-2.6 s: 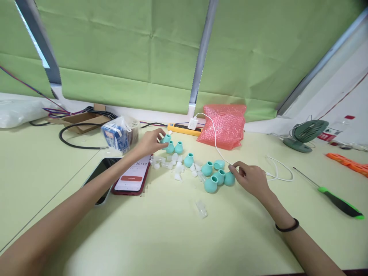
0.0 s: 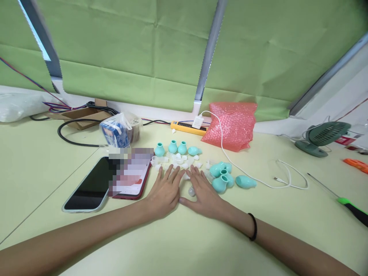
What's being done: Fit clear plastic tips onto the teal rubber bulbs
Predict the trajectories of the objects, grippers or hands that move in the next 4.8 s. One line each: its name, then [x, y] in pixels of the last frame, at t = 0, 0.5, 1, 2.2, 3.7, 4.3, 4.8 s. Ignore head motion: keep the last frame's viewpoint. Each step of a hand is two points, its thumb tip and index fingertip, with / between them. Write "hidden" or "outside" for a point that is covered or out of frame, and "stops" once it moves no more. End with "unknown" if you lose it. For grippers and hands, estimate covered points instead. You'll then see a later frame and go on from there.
clear plastic tube connector: [192, 192] [191, 190] [190, 197] [197, 212] [190, 191] stops
left hand: [176, 191]/[187, 173] [180, 189]/[187, 178] [180, 193]/[184, 194] [180, 189]/[186, 190] [186, 190]/[189, 188] [184, 192]/[191, 189] [181, 193]/[191, 190]
right hand: [181, 200]/[186, 170] [187, 192]/[184, 172] [186, 201]/[182, 176] [195, 225]/[193, 210] [187, 197]/[186, 190] [188, 197]/[185, 189] [188, 194]/[186, 189]

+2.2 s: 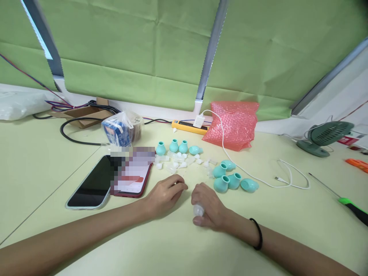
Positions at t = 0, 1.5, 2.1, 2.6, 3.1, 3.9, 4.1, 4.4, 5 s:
clear plastic tube connector: [198, 210] [191, 189] [189, 190] [189, 190] [189, 188] [190, 190] stops
left hand: [181, 187]/[188, 189] [187, 188]/[190, 186] [185, 190]/[192, 187] [182, 191]/[192, 188] [185, 195]/[194, 181] [187, 196]/[190, 188] [188, 197]/[191, 190] [187, 198]/[193, 189] [187, 196]/[193, 188]
right hand: [196, 222]/[194, 208] [189, 195]/[187, 188] [189, 195]/[187, 188] [190, 192]/[187, 187] [193, 188]/[188, 179] [188, 195]/[188, 187] [188, 195]/[187, 190] stops

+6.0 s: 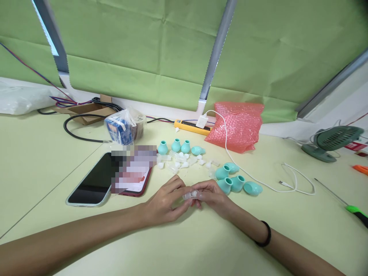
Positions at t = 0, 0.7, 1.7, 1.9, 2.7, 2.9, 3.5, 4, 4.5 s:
teal rubber bulb: [225, 185] [225, 185] [204, 191] [194, 199] [185, 196] [183, 199] [181, 203] [182, 201] [182, 198]
clear plastic tube connector: [192, 195] [191, 195] [186, 186] [192, 190] [198, 195] [201, 196] [199, 202] [198, 197] [195, 195]
left hand: [190, 201]/[200, 192] [190, 200]/[197, 192] [186, 192]/[191, 181] [189, 197]/[194, 187] [192, 203]/[193, 185] [191, 202]/[195, 193] [190, 207]/[191, 200] [193, 205]/[192, 196] [192, 202]/[190, 194]
right hand: [194, 195]/[187, 196] [193, 203]/[186, 194] [214, 194]/[212, 190] [198, 206]/[195, 191] [201, 203]/[196, 192] [206, 204]/[200, 195] [208, 210]/[196, 200] [202, 200]/[196, 199] [196, 194]/[197, 204]

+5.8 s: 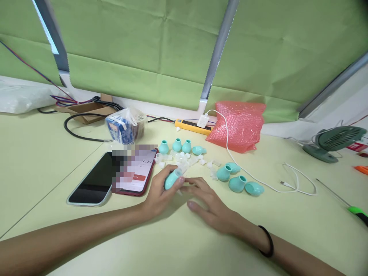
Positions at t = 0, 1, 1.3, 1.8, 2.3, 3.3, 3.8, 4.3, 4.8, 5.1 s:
teal rubber bulb: [171, 180] [179, 198] [178, 199] [179, 199] [178, 203] [180, 195] [222, 146] [224, 152] stops
clear plastic tube connector: [181, 169] [191, 193] [190, 193] [190, 193] [190, 196] [190, 191] [237, 139] [227, 144] stops
translucent white nozzle tip: hidden [199, 191] [200, 191] [197, 192] [198, 195] [196, 188] [244, 134] [230, 139] stops
left hand: [181, 177]/[180, 175] [193, 199]/[194, 187] [192, 198]/[195, 188] [193, 198]/[195, 187] [192, 202]/[197, 191] [195, 194]/[199, 199] [185, 185]/[193, 183] [181, 188]/[192, 177] [183, 196]/[193, 189] [186, 196]/[192, 184]
right hand: [189, 203]/[179, 194] [206, 187]/[200, 187] [204, 189]/[199, 190] [201, 191]/[200, 197] [200, 193]/[202, 199] [197, 187]/[197, 196] [248, 128]/[246, 137] [229, 136]/[234, 139] [191, 169]/[182, 160] [192, 171]/[187, 167]

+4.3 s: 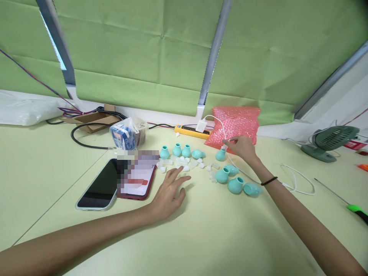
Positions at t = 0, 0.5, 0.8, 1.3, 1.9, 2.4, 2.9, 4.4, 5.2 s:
clear plastic tube connector: hidden hidden hidden [187, 173] [194, 193] [193, 192] [193, 193] [194, 192] [191, 199]
left hand: [181, 189]/[191, 179] [183, 197]/[192, 191] [187, 197]/[192, 186] [185, 194]/[192, 185] [183, 188]/[189, 189] [187, 185]/[191, 184] [191, 189]/[194, 188] [189, 196]/[198, 189] [199, 208]/[198, 206]
right hand: [225, 140]/[229, 142] [190, 172]/[182, 164] [191, 173]/[187, 170] [194, 175]/[186, 171] [194, 196]/[192, 192] [193, 197]/[191, 189] [194, 198]/[198, 191] [196, 198]/[201, 191] [196, 203]/[194, 192]

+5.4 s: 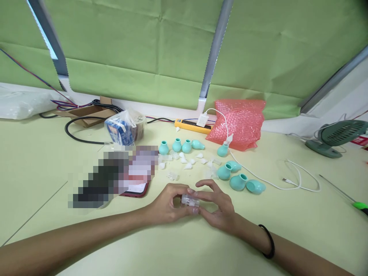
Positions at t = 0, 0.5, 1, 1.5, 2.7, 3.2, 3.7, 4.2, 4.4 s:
teal rubber bulb: [224, 172] [224, 172] [224, 172] [224, 173] [190, 204] [184, 199] [183, 205] [183, 209] [182, 209]
clear plastic tube connector: [190, 201] [190, 200] [188, 194] [188, 187] [197, 199] [201, 194] [202, 204] [199, 206] [199, 207]
left hand: [199, 210]/[192, 210] [199, 211]/[197, 208] [197, 204]/[198, 197] [195, 192]/[196, 187] [196, 212]/[203, 192] [189, 203]/[198, 193] [195, 208]/[202, 193] [196, 214]/[201, 199] [197, 215]/[201, 203]
right hand: [197, 204]/[194, 194] [196, 203]/[191, 192] [198, 200]/[194, 182] [226, 170]/[228, 166] [200, 203]/[197, 195] [207, 197]/[208, 198] [209, 209]/[213, 212] [205, 207]/[210, 218] [203, 206]/[211, 215]

